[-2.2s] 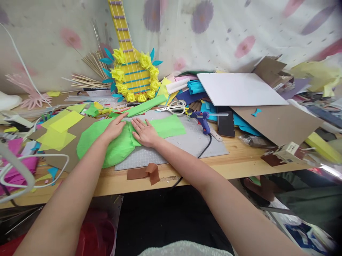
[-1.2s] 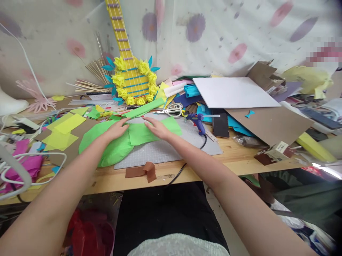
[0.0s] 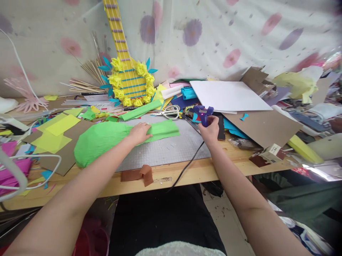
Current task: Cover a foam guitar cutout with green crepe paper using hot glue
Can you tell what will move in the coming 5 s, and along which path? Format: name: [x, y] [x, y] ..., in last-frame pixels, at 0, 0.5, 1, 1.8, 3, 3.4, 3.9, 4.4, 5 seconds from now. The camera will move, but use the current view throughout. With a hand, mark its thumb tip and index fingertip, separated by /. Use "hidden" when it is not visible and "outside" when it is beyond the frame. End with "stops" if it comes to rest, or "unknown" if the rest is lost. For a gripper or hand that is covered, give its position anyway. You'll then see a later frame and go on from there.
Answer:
green paper-covered guitar cutout: [122, 137] [132, 138] stops
blue hot glue gun: [203, 114] [184, 108] [166, 119] [160, 119] [151, 121] [151, 121] [149, 120] [150, 119] [147, 117]
left hand: [152, 135]/[151, 128] [140, 118]/[140, 115] [136, 134]/[138, 130] [147, 137]/[144, 110] [135, 134]/[135, 128] [135, 134]/[136, 127] [134, 132]/[136, 127] [129, 131]/[139, 124] [131, 122]/[144, 119]
right hand: [200, 123]/[205, 119] [176, 116]/[180, 113] [160, 123]/[163, 123] [155, 125]/[159, 126] [150, 129]/[155, 129] [149, 128]/[154, 128] [148, 127]/[151, 123] [148, 127]/[150, 122] [146, 126]/[149, 121]

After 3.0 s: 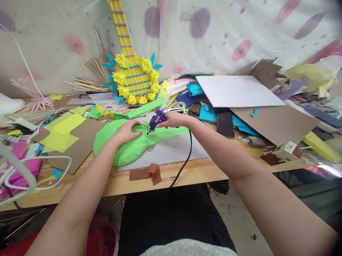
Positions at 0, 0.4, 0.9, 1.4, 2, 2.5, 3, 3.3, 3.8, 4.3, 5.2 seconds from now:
blue hot glue gun: [158, 119] [157, 118] [155, 117] [156, 116] [153, 115] [151, 115] [150, 115] [152, 114] [150, 113] [146, 112] [167, 115]
left hand: [141, 132]/[141, 126] [141, 132]/[141, 125] [140, 130]/[141, 125] [135, 129]/[144, 122] [137, 120]/[149, 116] [139, 119]/[145, 109] [144, 122]/[142, 123] [145, 122]/[141, 122] [148, 115]/[143, 119] [140, 107]/[140, 116] [141, 128]/[144, 126]
right hand: [156, 127]/[162, 126] [156, 126]/[161, 126] [154, 125]/[157, 121] [155, 125]/[156, 120] [153, 124]/[155, 119] [150, 123]/[153, 116] [149, 122]/[153, 116] [150, 121]/[154, 115] [149, 121]/[152, 114] [146, 119]/[149, 112] [163, 122]/[167, 123]

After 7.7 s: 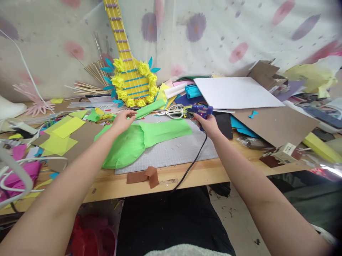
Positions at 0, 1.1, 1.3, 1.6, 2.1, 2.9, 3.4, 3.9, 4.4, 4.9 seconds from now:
blue hot glue gun: [202, 113] [203, 123] stops
left hand: [135, 117]/[136, 114] [132, 127]/[132, 123] [134, 128]/[132, 123] [134, 128]/[133, 124] [132, 126]/[132, 122] [133, 125]/[133, 121] [150, 131]/[146, 125] [150, 132]/[145, 125] [146, 129]/[145, 123] [147, 133]/[144, 126]
right hand: [193, 115]/[194, 121] [165, 131]/[164, 129] [145, 131]/[143, 125] [141, 131]/[138, 126] [134, 135]/[136, 126] [152, 126]/[148, 120] [150, 132]/[148, 125] [154, 129]/[154, 123] stops

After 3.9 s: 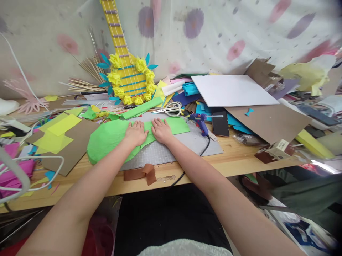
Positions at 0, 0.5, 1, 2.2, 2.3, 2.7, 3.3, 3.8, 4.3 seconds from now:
left hand: [148, 130]/[142, 123] [144, 127]/[142, 121] [145, 131]/[141, 123] [142, 140]/[141, 125] [142, 140]/[140, 126] [142, 140]/[139, 123] [146, 142]/[141, 124] [145, 145]/[141, 123] [140, 134]/[136, 120]

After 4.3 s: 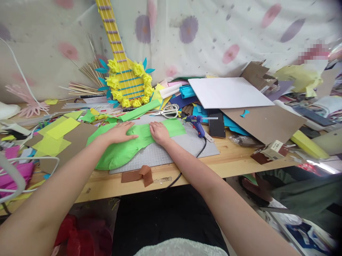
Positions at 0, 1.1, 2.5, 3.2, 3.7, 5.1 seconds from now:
green paper-covered guitar cutout: [129, 138] [131, 127] stops
blue hot glue gun: [196, 122] [196, 122] [183, 120] [165, 125] stops
right hand: [150, 127]/[148, 124] [153, 115]/[148, 108] [177, 124]/[178, 127] [157, 129]/[164, 132] [157, 129]/[164, 132] [160, 132]/[168, 135]

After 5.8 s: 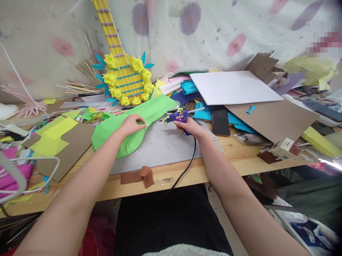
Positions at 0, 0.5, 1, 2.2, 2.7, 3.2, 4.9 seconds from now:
green paper-covered guitar cutout: [130, 126] [132, 127] [131, 125] [130, 126] [132, 126] [128, 124] [122, 140]
blue hot glue gun: [180, 118] [184, 115] [186, 115] [185, 115] [193, 117] stops
left hand: [146, 126]/[144, 125] [141, 107]/[140, 114] [145, 124]/[142, 118] [145, 126]/[142, 121] [130, 104]/[128, 112] [153, 114]/[149, 112] unknown
right hand: [172, 122]/[178, 127] [175, 117]/[181, 122] [178, 114]/[182, 120] [177, 115]/[181, 120] [186, 122]/[190, 123] [185, 124]/[189, 123] [154, 127]/[147, 116]

